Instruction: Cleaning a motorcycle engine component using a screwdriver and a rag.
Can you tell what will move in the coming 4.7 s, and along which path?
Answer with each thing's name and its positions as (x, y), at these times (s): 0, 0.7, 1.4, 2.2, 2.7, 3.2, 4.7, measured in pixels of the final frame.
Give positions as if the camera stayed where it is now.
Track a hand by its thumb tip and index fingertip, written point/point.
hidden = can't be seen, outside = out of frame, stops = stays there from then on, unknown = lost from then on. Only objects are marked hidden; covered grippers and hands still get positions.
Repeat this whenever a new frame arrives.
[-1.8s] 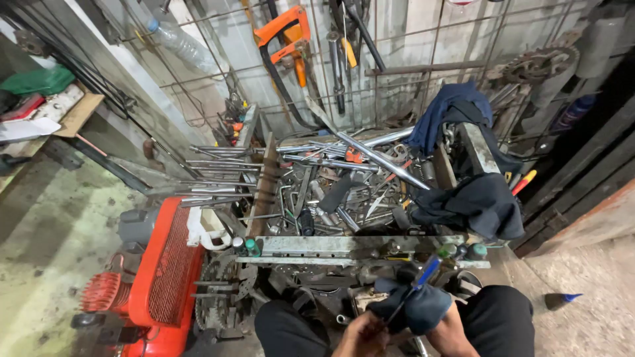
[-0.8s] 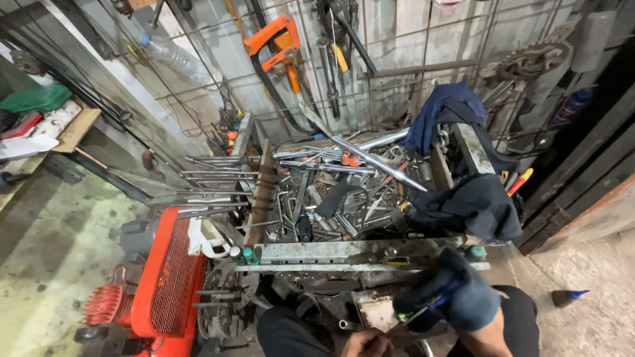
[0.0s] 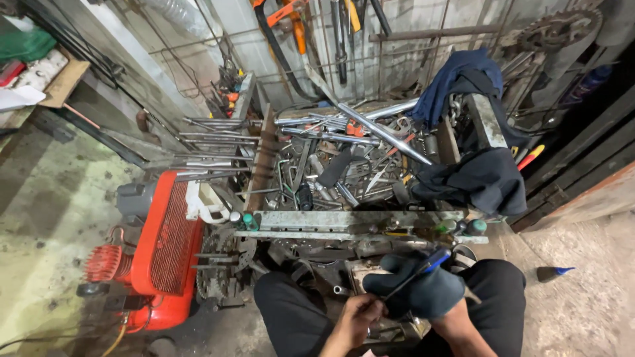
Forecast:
long blue-handled screwdriver: (411, 279) (420, 269) (412, 279) (408, 273) (400, 274) (408, 275) (407, 288)
left hand: (379, 303)/(382, 312) (388, 302)/(392, 311) (385, 315)/(385, 314) (374, 301)/(377, 313) (371, 305)/(369, 310) (378, 314)/(373, 309) (373, 317)/(367, 333)
right hand: (416, 290)/(413, 281) (420, 276)/(419, 274) (413, 286)/(411, 276) (417, 273)/(418, 262) (413, 277)/(417, 260) (412, 272)/(416, 259) (411, 284)/(417, 268)

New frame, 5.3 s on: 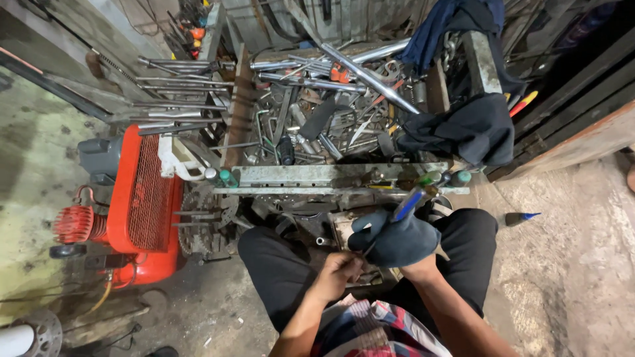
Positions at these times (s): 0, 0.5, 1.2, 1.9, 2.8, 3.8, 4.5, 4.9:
long blue-handled screwdriver: (389, 224) (377, 233) (382, 224) (375, 231) (374, 249) (363, 234) (356, 234) (367, 232)
dark blue-grey rag: (395, 238) (381, 236) (391, 231) (399, 225) (398, 220) (405, 215) (399, 215) (391, 220)
left hand: (359, 261)/(361, 271) (350, 270)/(356, 278) (356, 272)/(361, 273) (344, 264)/(348, 270) (342, 276)/(345, 285) (324, 253)/(326, 256) (323, 252)/(325, 251) (335, 260)/(339, 267)
right hand: (378, 229)/(389, 220) (362, 230)/(367, 212) (376, 216)/(382, 202) (380, 223)/(389, 205) (373, 216)/(390, 192) (410, 205)/(396, 194) (405, 200)/(388, 192) (382, 224)/(384, 214)

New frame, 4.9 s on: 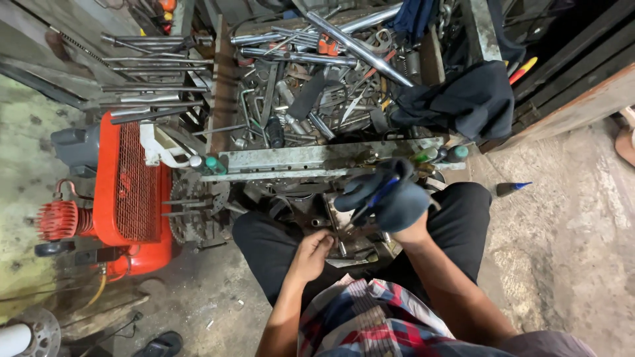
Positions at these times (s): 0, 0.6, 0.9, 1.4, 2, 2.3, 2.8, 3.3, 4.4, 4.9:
long blue-handled screwdriver: (363, 210) (361, 210) (360, 207) (366, 207) (369, 213) (368, 215) (358, 207) (354, 208) (352, 206) (332, 241)
dark blue-grey rag: (387, 198) (378, 206) (384, 199) (396, 196) (383, 202) (401, 190) (382, 200) (369, 209) (358, 214) (340, 234)
left hand: (331, 239)/(335, 245) (333, 236)/(334, 251) (336, 232)/(339, 248) (345, 236)/(345, 250) (344, 244)/(341, 263) (341, 244)/(340, 265) (340, 240)/(340, 262) (344, 243)/(350, 241) (350, 236)/(355, 242) (309, 233)/(307, 214)
right hand: (378, 202)/(380, 191) (365, 212)/(371, 199) (377, 194)/(384, 188) (386, 189)/(390, 186) (365, 202)/(376, 183) (385, 194)/(390, 181) (368, 185)/(383, 180) (359, 208)/(360, 205) (350, 223)/(347, 208) (344, 250)/(328, 240)

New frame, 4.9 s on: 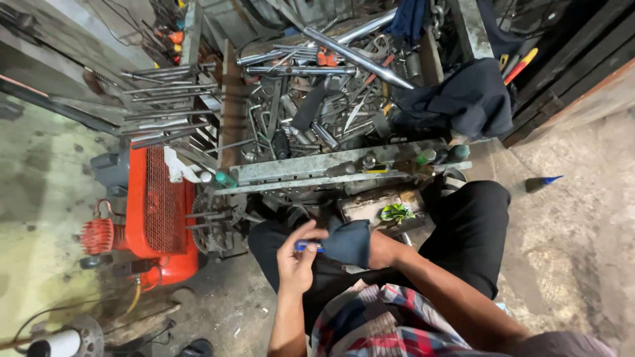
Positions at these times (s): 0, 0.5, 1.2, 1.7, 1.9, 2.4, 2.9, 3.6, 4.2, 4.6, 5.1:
long blue-handled screwdriver: (337, 250) (358, 241) (311, 253) (352, 255) (368, 255) (369, 248) (372, 250) (316, 240) (291, 240) (277, 238) (277, 227)
dark blue-grey rag: (346, 243) (350, 236) (354, 252) (338, 252) (347, 252) (363, 245) (362, 248) (408, 254) (391, 261) (385, 266) (377, 265)
left hand: (315, 243)/(312, 224) (298, 241)/(301, 228) (250, 247)/(252, 239) (295, 243)/(290, 235) (300, 242)/(297, 237) (321, 240)/(316, 222) (327, 244)/(323, 232) (270, 234)/(265, 235) (298, 235)/(316, 240) (279, 232)/(297, 238) (323, 244)/(322, 234)
right hand: (351, 259)/(335, 249) (341, 250)/(334, 241) (353, 267)/(339, 254) (345, 268)/(327, 254) (338, 264)/(335, 260) (356, 254)/(351, 247) (356, 257)/(353, 254) (402, 264)/(390, 249) (374, 280)/(374, 264) (369, 284)/(369, 272) (362, 286)/(364, 272)

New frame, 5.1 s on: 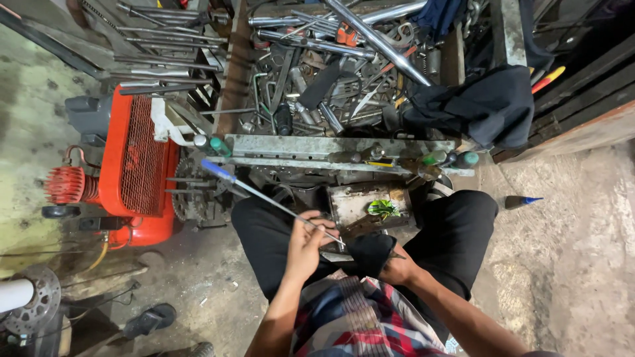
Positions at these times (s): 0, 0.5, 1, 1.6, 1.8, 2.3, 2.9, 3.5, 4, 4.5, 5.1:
long blue-handled screwdriver: (272, 201) (268, 182) (263, 212) (262, 211) (250, 212) (254, 214) (269, 212) (275, 213) (273, 208) (288, 209) (311, 210)
dark blue-grey rag: (371, 252) (363, 241) (354, 254) (349, 248) (352, 253) (348, 254) (340, 255) (360, 252) (361, 254) (352, 252) (354, 254)
left hand: (317, 224)/(317, 214) (322, 227)/(320, 217) (262, 207)/(263, 201) (257, 204)/(254, 197) (240, 203)/(236, 197) (243, 205)/(244, 197) (263, 208)/(267, 199) (268, 207)/(275, 202) (263, 202)/(269, 195) (288, 207)/(288, 198) (318, 214)/(316, 207)
right hand: (353, 270)/(357, 257) (360, 257)/(361, 252) (351, 269)/(349, 267) (353, 264)/(339, 258) (349, 268)/(340, 254) (343, 269)/(339, 264) (350, 263)/(336, 257) (373, 260)/(364, 258) (371, 257)/(371, 255) (357, 242)/(346, 241) (358, 264)/(346, 258)

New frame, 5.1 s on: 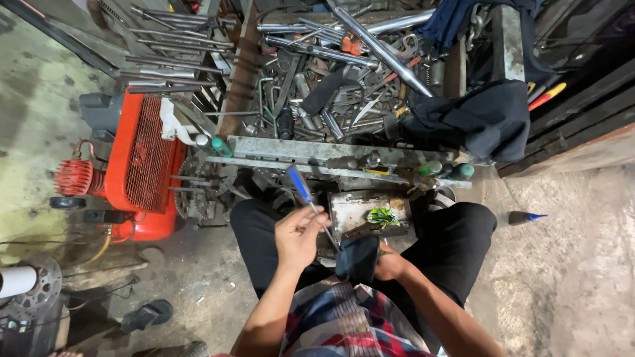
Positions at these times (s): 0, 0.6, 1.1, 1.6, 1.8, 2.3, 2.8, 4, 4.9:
long blue-handled screwdriver: (316, 212) (322, 231) (341, 228) (334, 227) (335, 226) (343, 234) (324, 229) (288, 216) (325, 218)
dark blue-grey rag: (357, 259) (354, 243) (347, 228) (345, 227) (346, 229) (346, 232) (362, 238) (383, 251) (346, 216)
left hand: (323, 217)/(322, 209) (288, 198)/(293, 189) (315, 214)/(317, 197) (312, 219)/(305, 202) (314, 222)/(305, 207) (304, 220)/(292, 225) (279, 212)/(270, 216) (239, 198)/(247, 184) (323, 212)/(309, 208)
right hand: (361, 269)/(349, 263) (356, 257)/(345, 251) (344, 236)/(338, 228) (338, 241)/(331, 225) (340, 240)/(338, 219) (337, 242)/(331, 233) (358, 255)/(360, 244) (399, 267)/(386, 260) (337, 225)/(336, 221)

